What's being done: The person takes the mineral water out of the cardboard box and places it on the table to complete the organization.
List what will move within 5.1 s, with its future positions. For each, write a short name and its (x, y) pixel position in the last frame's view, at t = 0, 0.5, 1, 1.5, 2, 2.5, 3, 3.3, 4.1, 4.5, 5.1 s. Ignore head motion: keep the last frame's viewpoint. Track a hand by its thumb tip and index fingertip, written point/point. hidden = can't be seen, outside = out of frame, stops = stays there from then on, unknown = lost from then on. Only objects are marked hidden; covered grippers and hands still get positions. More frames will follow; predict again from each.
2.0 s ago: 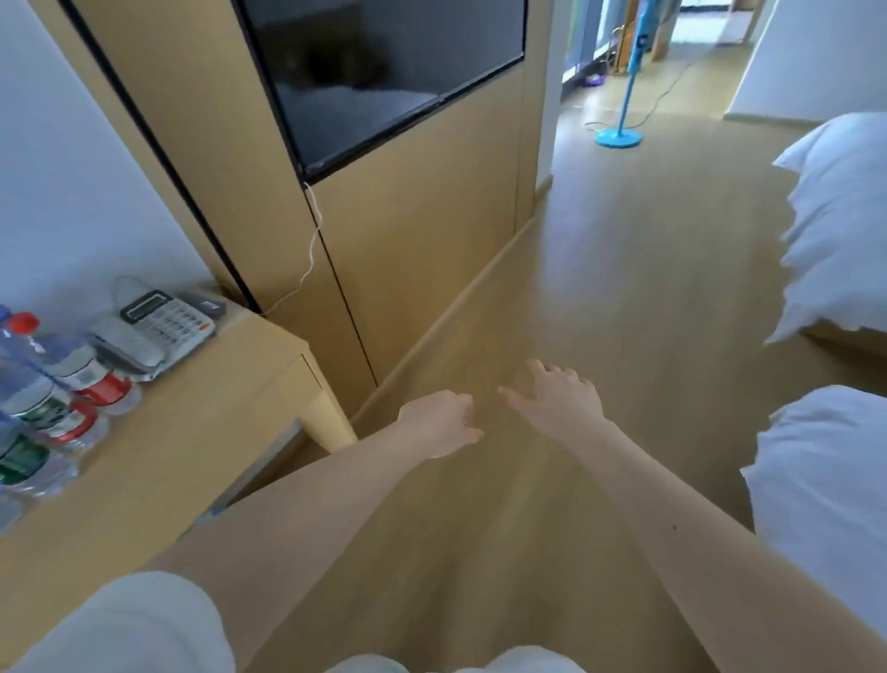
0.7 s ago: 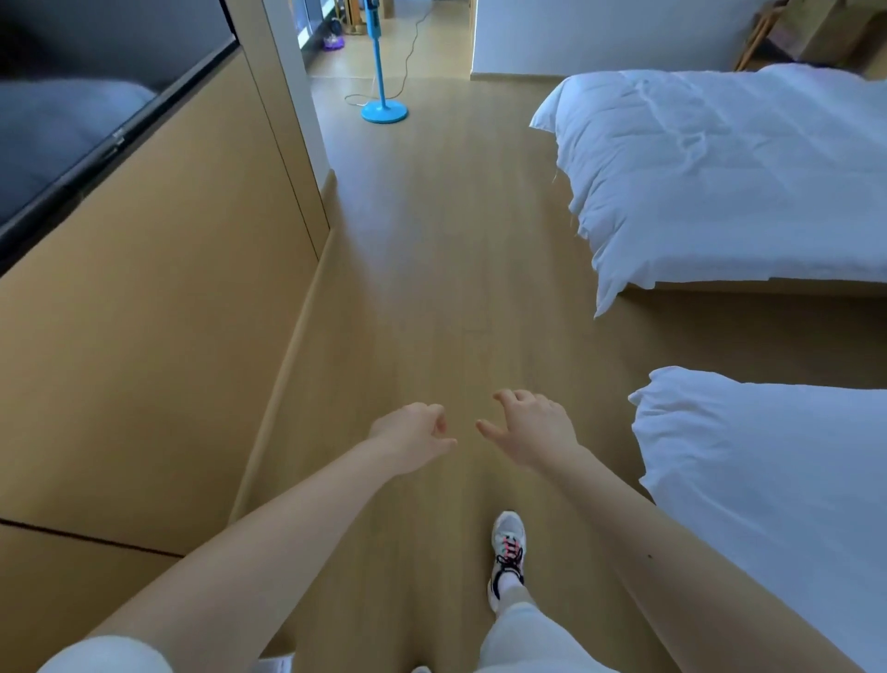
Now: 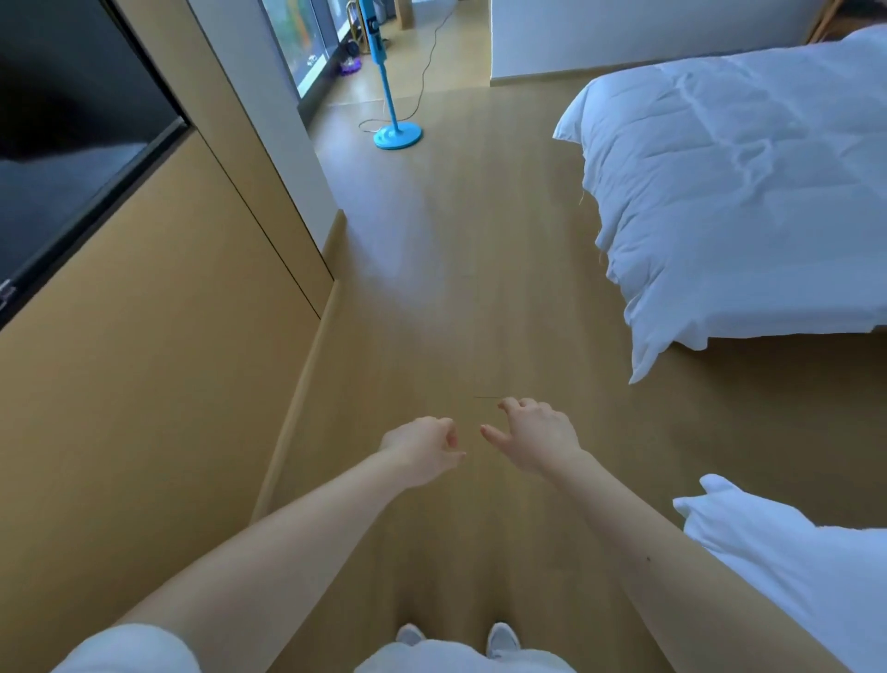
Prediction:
left hand: (465, 446)/(452, 441) (493, 311)/(486, 311) (472, 225)/(467, 228) (482, 193)/(475, 198) (517, 140)/(510, 145) (522, 111)/(516, 116) (490, 79)/(486, 83) (474, 71)/(470, 76) (459, 37)/(454, 42) (479, 21)/(475, 24) (496, 5)/(495, 9)
right hand: (481, 424)/(504, 404) (515, 303)/(536, 295) (490, 217)/(508, 215) (504, 183)/(517, 182) (538, 129)/(547, 129) (539, 106)/(549, 107) (507, 66)/(517, 68) (489, 57)/(499, 58) (470, 31)/(476, 33) (494, 15)/(500, 17) outside/(515, 3)

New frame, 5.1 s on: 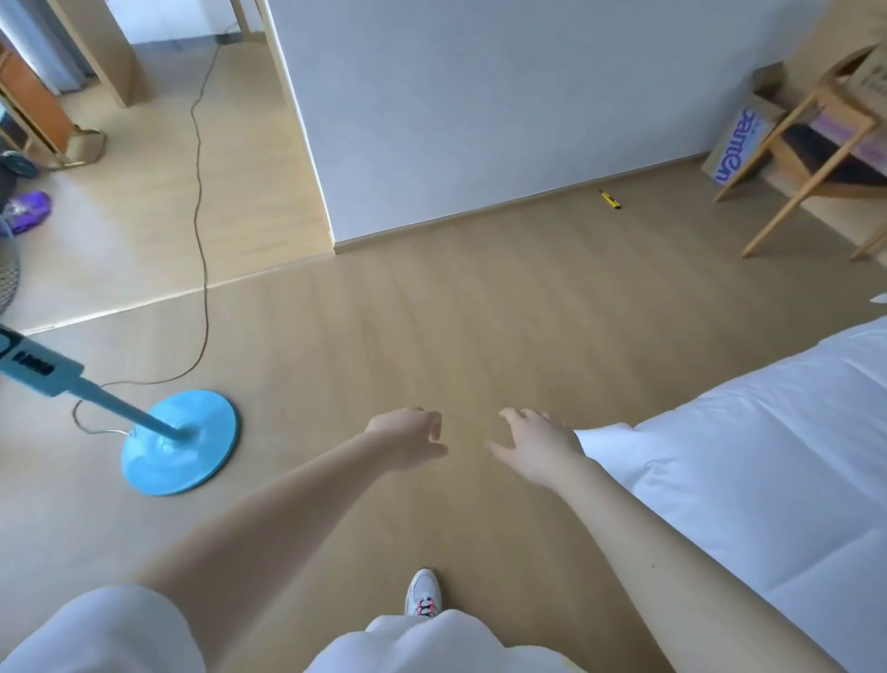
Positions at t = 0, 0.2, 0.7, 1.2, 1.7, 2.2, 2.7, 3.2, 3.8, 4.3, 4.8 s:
left hand: (447, 443)/(435, 432) (437, 404)/(427, 397) (461, 315)/(451, 312) (546, 212)/(536, 210) (625, 198)/(618, 198) (648, 129)/(643, 133) (694, 128)/(690, 131) (777, 94)/(774, 96) (824, 80)/(823, 84) (841, 61)/(837, 66) outside
right hand: (486, 440)/(502, 413) (475, 405)/(493, 381) (493, 313)/(506, 300) (576, 208)/(587, 205) (660, 198)/(675, 202) (686, 127)/(703, 136) (728, 125)/(746, 133) (803, 98)/(816, 105) (851, 78)/(864, 85) (859, 57)/(873, 65) outside

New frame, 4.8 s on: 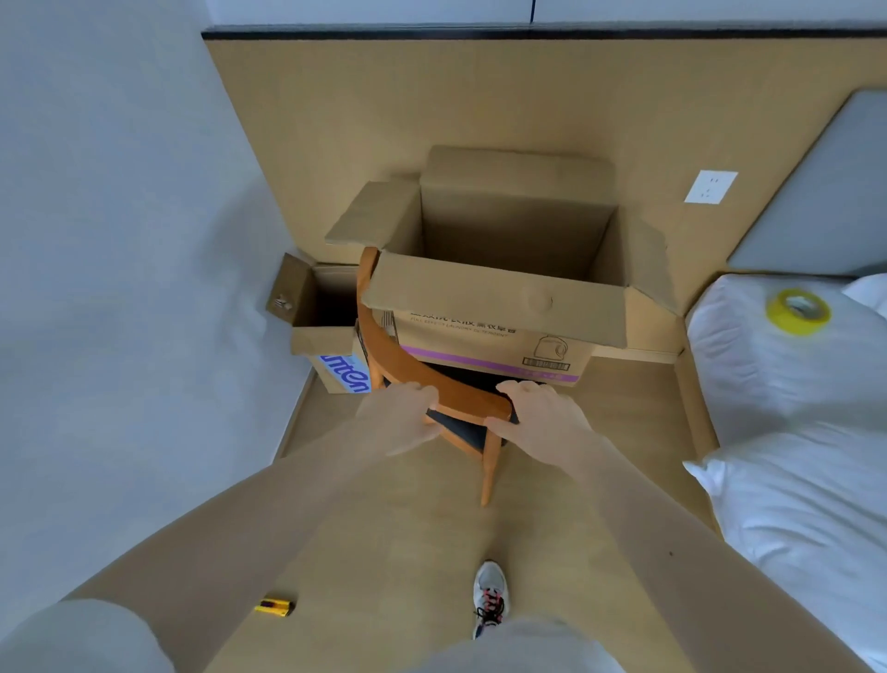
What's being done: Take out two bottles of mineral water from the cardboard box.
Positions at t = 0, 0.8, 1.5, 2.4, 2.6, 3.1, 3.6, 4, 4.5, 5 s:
left hand: (441, 417)/(433, 401) (484, 270)/(478, 258) (480, 243)/(480, 238) (505, 274)/(502, 268) (505, 275)/(502, 267) (521, 287)/(516, 275) (531, 309)/(528, 298) (541, 321)/(533, 313) (544, 323)/(533, 317) (532, 317)/(526, 310)
right hand: (485, 413)/(497, 380) (521, 281)/(533, 264) (517, 249)/(533, 242) (545, 286)/(553, 278) (545, 289)/(554, 278) (546, 285)/(561, 278) (550, 293)/(563, 287) (551, 303)/(562, 299) stops

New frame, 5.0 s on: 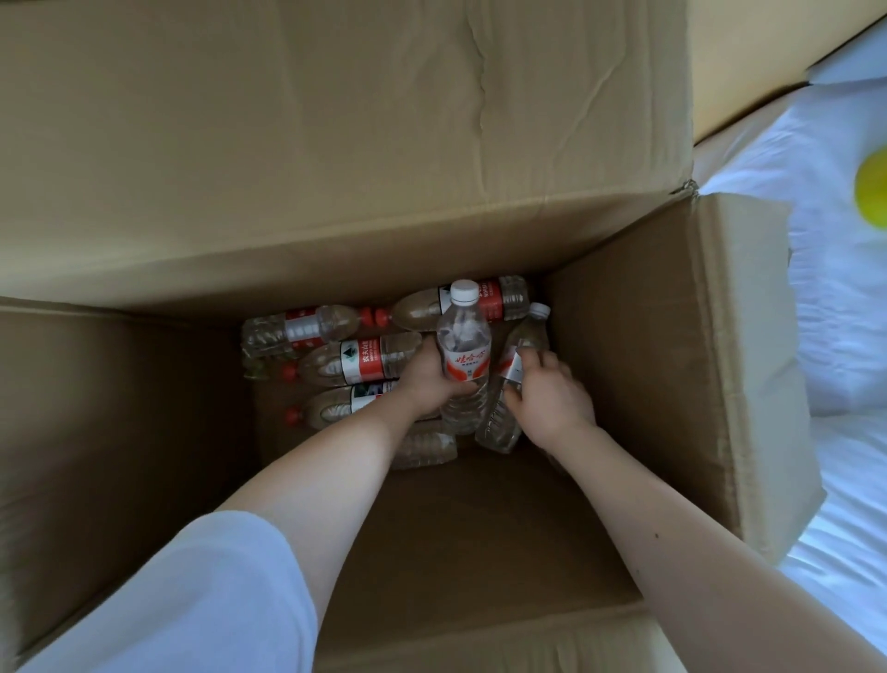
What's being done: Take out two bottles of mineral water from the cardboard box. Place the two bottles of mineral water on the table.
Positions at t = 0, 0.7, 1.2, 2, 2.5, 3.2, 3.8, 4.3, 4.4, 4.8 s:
white-capped water bottle with red and white label: (464, 362) (277, 401) (303, 397) (299, 397) (279, 386) (87, 613) hidden hidden hidden outside
red-capped water bottle with red label: (359, 361) (359, 361) (353, 361) (409, 363) (418, 364) hidden hidden hidden hidden hidden
left hand: (475, 388)/(454, 346) (291, 435)/(257, 381) (314, 420)/(288, 384) (311, 420)/(281, 384) (290, 430)/(252, 366) unknown
right hand: (505, 382)/(518, 345) (399, 412)/(400, 361) (371, 384)/(360, 331) (420, 391)/(416, 336) (422, 417)/(428, 335) unknown

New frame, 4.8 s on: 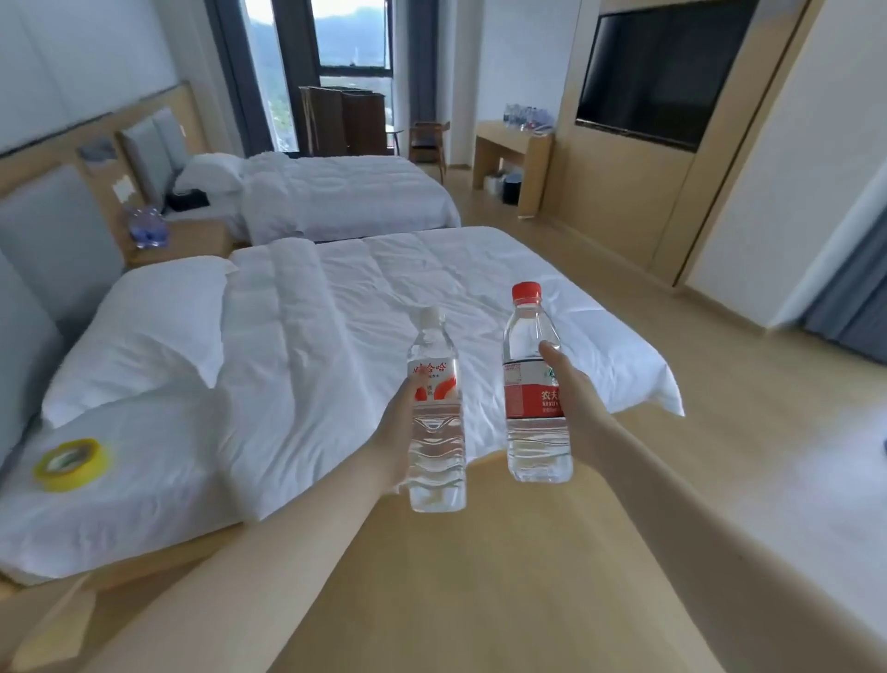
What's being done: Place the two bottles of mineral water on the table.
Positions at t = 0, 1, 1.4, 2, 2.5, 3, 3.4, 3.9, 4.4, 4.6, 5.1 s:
white-capped water bottle with red and white label: (435, 413) (738, 404) (835, 394) (830, 340) (815, 315) (862, 275) (864, 266) (820, 221) (766, 207) (745, 205) (717, 188)
red-capped water bottle with red label: (534, 387) (845, 405) outside outside outside outside outside (872, 223) (809, 198) (781, 198) (743, 181)
left hand: (439, 376)/(455, 403) (741, 371)/(756, 405) (855, 368)/(855, 399) (841, 321)/(849, 345) (819, 298)/(830, 317) (863, 259)/(876, 275) (864, 252)/(877, 266) (821, 209)/(831, 221) (766, 195)/(774, 207) (742, 194)/(752, 203) (714, 176)/(719, 185)
right hand: (535, 345)/(519, 365) (859, 371)/(832, 380) outside outside outside outside outside (878, 206)/(865, 219) (811, 183)/(803, 195) (783, 183)/(773, 196) (744, 169)/(737, 179)

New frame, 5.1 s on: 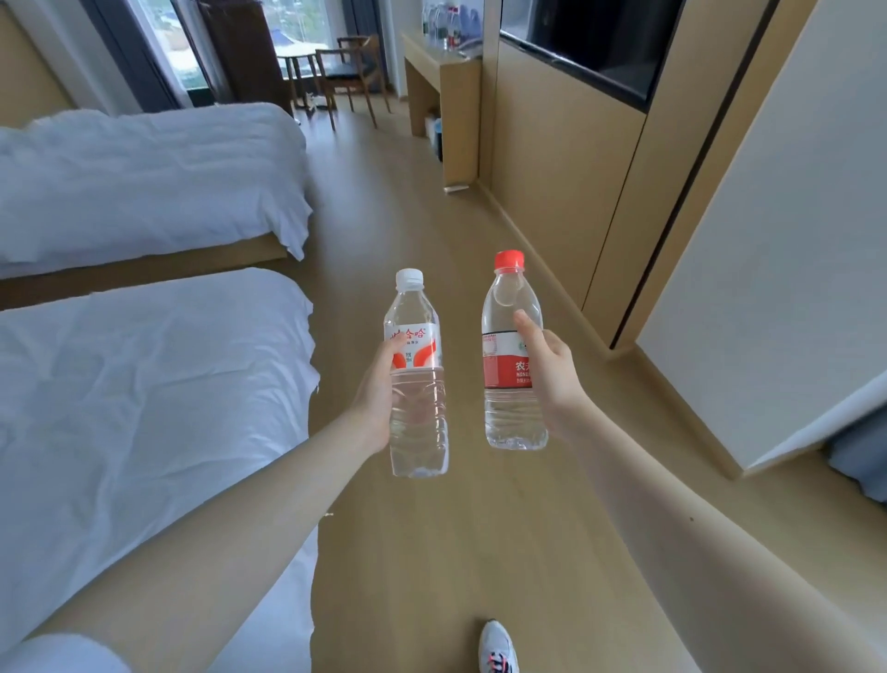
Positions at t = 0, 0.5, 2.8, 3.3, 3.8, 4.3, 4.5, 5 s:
white-capped water bottle with red and white label: (416, 377) (427, 299) (367, 118) (355, 107) (345, 99) (352, 76) (353, 71) (347, 68)
red-capped water bottle with red label: (513, 354) (498, 279) (403, 104) (376, 85) (372, 83) (376, 64) (377, 61) (367, 58)
left hand: (408, 335)/(433, 364) (419, 268)/(436, 286) (360, 103)/(371, 114) unknown
right hand: (512, 315)/(503, 339) (494, 245)/(488, 269) (399, 87)/(401, 103) (373, 70)/(376, 84) (370, 68)/(372, 81) (374, 51)/(375, 63) (374, 48)/(376, 60) (365, 47)/(367, 57)

